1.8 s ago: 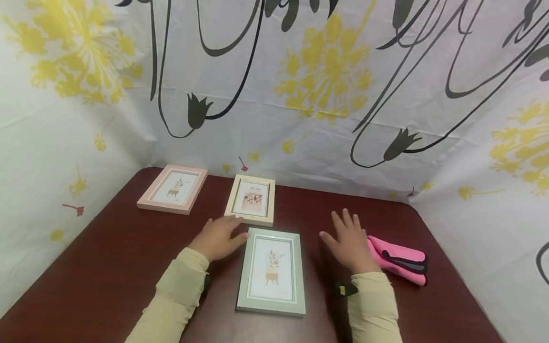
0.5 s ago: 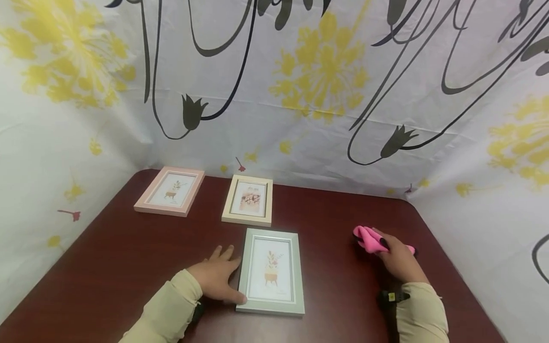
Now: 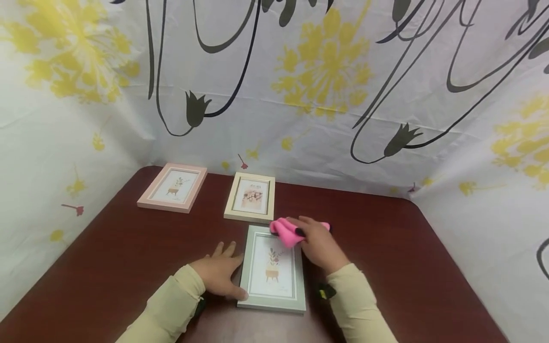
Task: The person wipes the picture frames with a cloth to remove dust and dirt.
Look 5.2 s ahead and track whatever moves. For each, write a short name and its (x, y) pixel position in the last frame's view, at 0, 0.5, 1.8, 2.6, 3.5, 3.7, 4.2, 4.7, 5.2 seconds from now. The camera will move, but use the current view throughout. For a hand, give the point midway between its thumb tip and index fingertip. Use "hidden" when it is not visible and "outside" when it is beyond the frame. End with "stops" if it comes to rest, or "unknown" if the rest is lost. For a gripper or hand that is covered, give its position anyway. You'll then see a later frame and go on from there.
pink cloth with black trim: (297, 232) (290, 238) (288, 254) (292, 287) (292, 239) (289, 229) (276, 232) (279, 234) (270, 234)
right hand: (302, 230) (291, 238) (292, 252) (295, 286) (293, 237) (289, 230) (273, 233) (277, 235) (268, 233)

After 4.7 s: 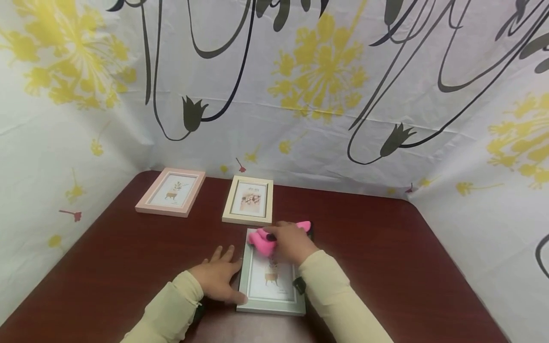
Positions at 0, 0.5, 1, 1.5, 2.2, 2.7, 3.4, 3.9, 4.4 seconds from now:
pink cloth with black trim: (276, 237) (269, 237) (270, 234) (277, 234) (264, 242) (261, 265) (262, 246) (262, 275) (270, 241)
right hand: (275, 238) (266, 236) (268, 236) (275, 233) (264, 247) (257, 265) (264, 253) (261, 279) (269, 246)

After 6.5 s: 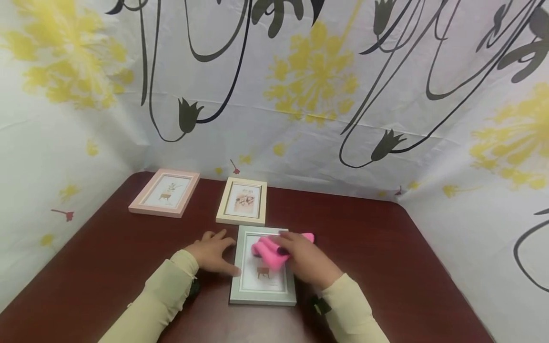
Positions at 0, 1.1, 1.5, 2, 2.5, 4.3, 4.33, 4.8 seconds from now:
pink cloth with black trim: (280, 249) (276, 276) (251, 292) (283, 272) (253, 292) hidden hidden (349, 242)
right hand: (284, 249) (276, 277) (253, 291) (283, 274) (256, 291) unknown

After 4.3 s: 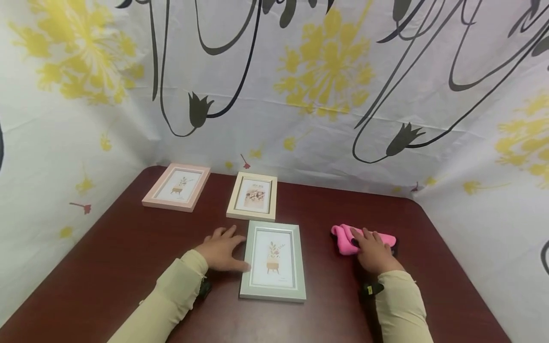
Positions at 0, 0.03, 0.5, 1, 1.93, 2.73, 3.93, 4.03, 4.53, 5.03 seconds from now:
pink cloth with black trim: hidden hidden (362, 240) (362, 240) (362, 240) (362, 240) (359, 236) (354, 232) (304, 232) (304, 241)
pale green picture frame: (273, 260) (273, 260) (273, 260) (235, 259) hidden (140, 242) stops
cream picture frame: (253, 195) (253, 195) (253, 195) (253, 195) (253, 195) (256, 196) (276, 252) stops
left hand: (252, 253) (252, 253) (255, 250) (218, 250) unknown

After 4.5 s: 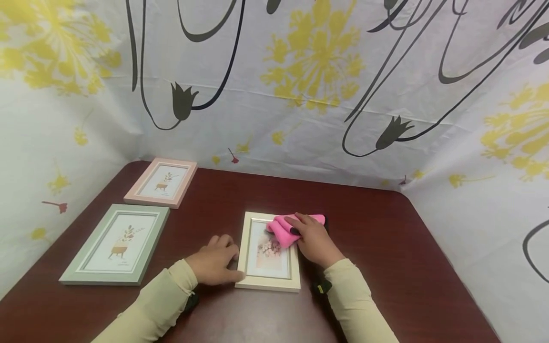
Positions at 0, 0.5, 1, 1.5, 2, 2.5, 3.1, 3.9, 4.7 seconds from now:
pink cloth with black trim: (294, 228) (294, 238) (294, 238) (294, 237) (293, 241) (293, 264) (291, 227) (292, 252) (293, 259)
left hand: (244, 271) (246, 265) (249, 257) stops
right hand: (297, 227) (297, 237) (296, 238) (295, 238) (296, 242) (302, 262) (294, 227) (295, 249) (298, 256)

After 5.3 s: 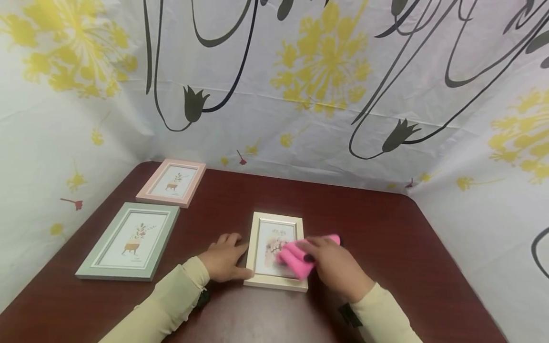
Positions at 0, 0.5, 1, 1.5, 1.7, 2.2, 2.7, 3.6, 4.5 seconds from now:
pink cloth with black trim: (305, 255) (299, 225) (277, 220) (275, 221) (297, 222) (280, 220) (271, 221) (273, 224) (273, 251)
right hand: (311, 249) (302, 223) (274, 222) (277, 223) (296, 221) (276, 222) (271, 223) (271, 226) (273, 254)

